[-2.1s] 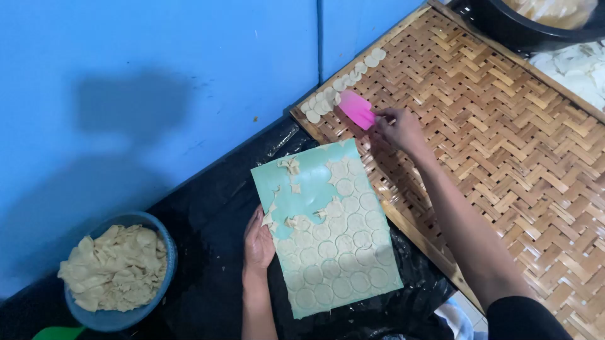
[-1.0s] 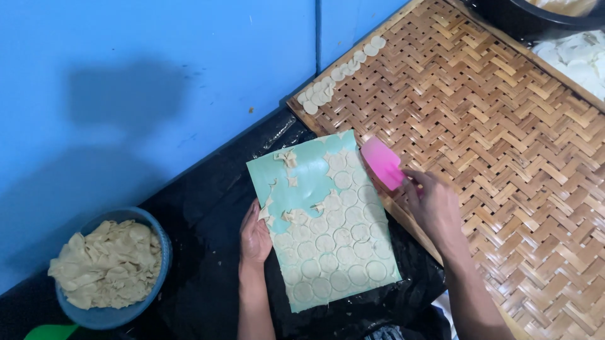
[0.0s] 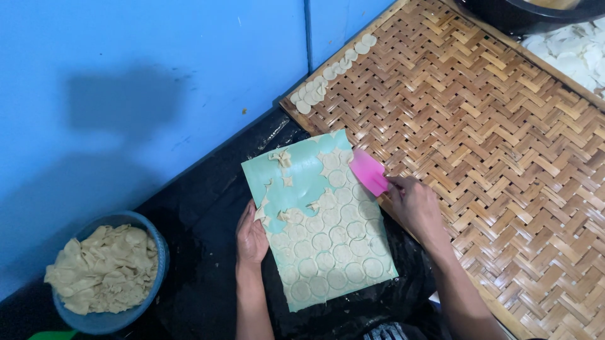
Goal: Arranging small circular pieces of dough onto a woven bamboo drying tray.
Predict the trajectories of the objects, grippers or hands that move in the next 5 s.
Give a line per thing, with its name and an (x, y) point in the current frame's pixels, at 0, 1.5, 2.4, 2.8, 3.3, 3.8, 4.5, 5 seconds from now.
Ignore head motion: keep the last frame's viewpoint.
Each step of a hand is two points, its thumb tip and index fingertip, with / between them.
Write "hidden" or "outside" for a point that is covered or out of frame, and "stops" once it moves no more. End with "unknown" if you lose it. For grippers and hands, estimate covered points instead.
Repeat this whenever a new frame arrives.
pink spatula: (372, 175) (351, 99) (367, 161) (362, 166) (359, 156) (326, 167) (348, 166) (315, 196)
small dough round: (348, 158) (329, 87) stops
right hand: (390, 189)/(389, 181) (365, 104)/(365, 100) (387, 178)/(389, 165) (379, 187)/(379, 169) (379, 176)/(378, 160) (350, 184)/(346, 171) (366, 184)/(364, 171) (343, 217)/(336, 201)

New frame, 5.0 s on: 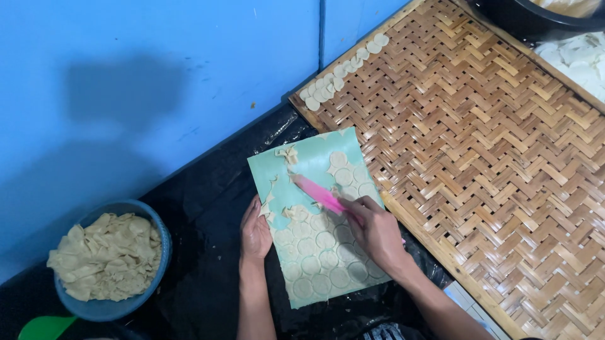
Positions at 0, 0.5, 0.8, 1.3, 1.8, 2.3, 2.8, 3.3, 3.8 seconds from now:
pink spatula: (320, 195) (358, 184) (334, 192) (336, 179) (369, 176) (361, 176) (355, 174) (369, 101) (365, 85)
small dough round: (338, 160) (338, 160) (338, 160) (338, 160) (338, 160) (336, 161) (332, 159) (352, 86) (345, 78)
small crumpled dough scrap: hidden (332, 170) (309, 184) stops
right hand: (347, 217)/(341, 200) (379, 207)/(377, 192) (359, 214)/(353, 197) (359, 200)/(356, 185) (385, 191)/(389, 182) (380, 190)/(381, 180) (378, 188)/(376, 177) (384, 114)/(387, 105) (378, 102)/(374, 87)

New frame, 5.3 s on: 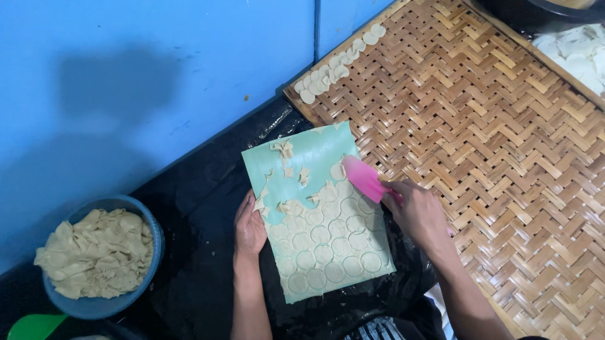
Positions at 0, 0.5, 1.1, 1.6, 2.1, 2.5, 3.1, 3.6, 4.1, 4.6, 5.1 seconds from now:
pink spatula: (366, 181) (362, 183) (365, 172) (369, 80) (365, 69) (377, 77) (389, 183) (385, 184) (380, 178) (378, 77) (375, 67)
small dough round: (338, 172) (338, 170) (338, 158) (350, 65) (348, 59) stops
small dough round: (356, 166) (356, 166) (356, 166) (356, 166) (356, 166) (356, 166) (356, 166) (358, 168) (352, 160) (361, 60) (356, 54)
right hand: (384, 196)/(384, 183) (385, 195)/(386, 184) (390, 188)/(384, 179) (383, 93)/(385, 86) (377, 84)/(376, 71) (392, 99)/(394, 85) (407, 201)/(410, 190) (402, 200)/(405, 188) (402, 197)/(401, 188) (391, 92)/(396, 86) (388, 77)/(391, 73)

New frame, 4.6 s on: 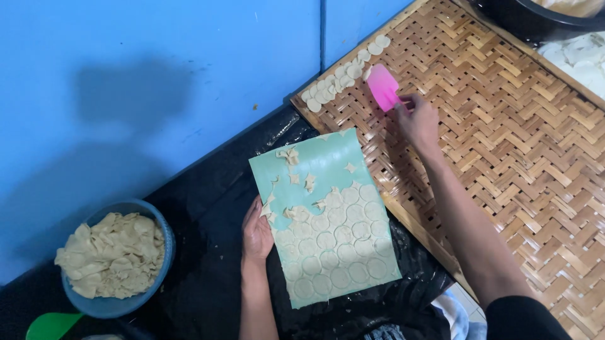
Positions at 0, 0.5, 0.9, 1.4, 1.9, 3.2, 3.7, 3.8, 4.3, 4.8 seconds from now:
pink spatula: (384, 90) (381, 80) (380, 81) (395, 181) (377, 194) (291, 209) (288, 241) (284, 245) (276, 236) (302, 197)
green plastic sheet with cut dough: (324, 217) (325, 218) (324, 219) (326, 224) (310, 210) stops
small dough round: (368, 74) (363, 68) (352, 71) stops
ragged dough scrap: (268, 209) (268, 209) (268, 209) (268, 209) (268, 209) (250, 195) stops
left hand: (258, 204)/(269, 189) (256, 204)/(268, 189) (255, 202)/(269, 191) (259, 189)/(277, 188) (232, 189)/(254, 178) (208, 189)/(258, 180) (181, 198)/(222, 189) (182, 206)/(221, 194) (180, 215)/(222, 197) (209, 194)/(232, 182)
right hand: (397, 104)/(402, 99) (394, 90)/(397, 85) (395, 94)/(399, 89) (416, 203)/(417, 190) (401, 221)/(401, 204) (322, 225)/(312, 211) (320, 251)/(311, 235) (315, 261)/(305, 245) (306, 253)/(295, 237) (330, 222)/(326, 205)

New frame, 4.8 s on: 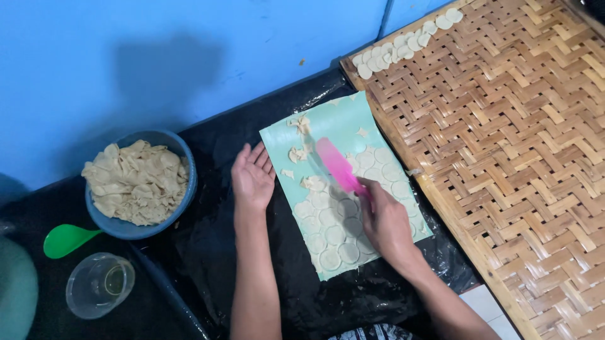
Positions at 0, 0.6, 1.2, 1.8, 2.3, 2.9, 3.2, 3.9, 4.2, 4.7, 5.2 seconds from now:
pink spatula: (338, 167) (406, 180) (370, 169) (367, 147) (366, 152) (390, 142) (373, 166) (363, 150) (346, 153) (380, 172) (372, 173)
small dough round: (366, 160) (366, 160) (366, 160) (366, 160) (366, 160) (366, 160) hidden hidden hidden hidden (354, 162)
left hand: (244, 146)/(267, 140) (255, 151)/(264, 145) stops
right hand: (362, 198)/(362, 180) (429, 206)/(430, 190) (396, 192)/(392, 174) (396, 165)/(390, 150) (396, 167)/(386, 154) (408, 161)/(407, 148) (403, 186)/(396, 171) (394, 167)/(382, 153) (379, 167)/(369, 153) (406, 185)/(406, 170) (397, 188)/(394, 174)

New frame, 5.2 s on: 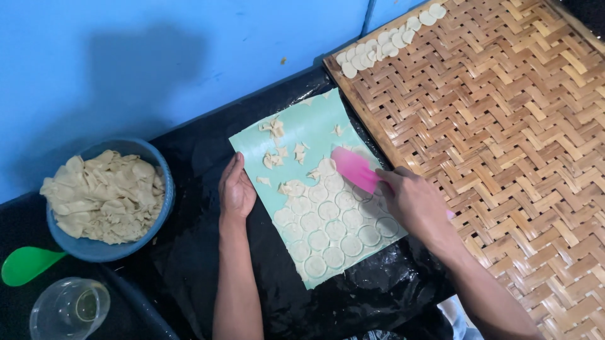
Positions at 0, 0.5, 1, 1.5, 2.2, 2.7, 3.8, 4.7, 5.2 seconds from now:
pink spatula: (357, 172) (357, 180) (352, 178) (362, 150) (379, 91) (378, 89) (381, 167) (369, 165) (370, 167)
small dough round: (337, 162) (328, 167) (327, 164) (336, 129) (359, 70) stops
small dough round: hidden hidden hidden hidden (360, 152) (360, 152) (357, 152) (346, 156) (344, 154)
right hand: (383, 186)/(379, 172) (384, 190)/(382, 180) (377, 189)/(377, 179) (385, 167)/(383, 156) (399, 104)/(402, 97) (394, 104)/(396, 92) (401, 187)/(403, 171) (394, 179)/(393, 166) (394, 182)/(389, 173)

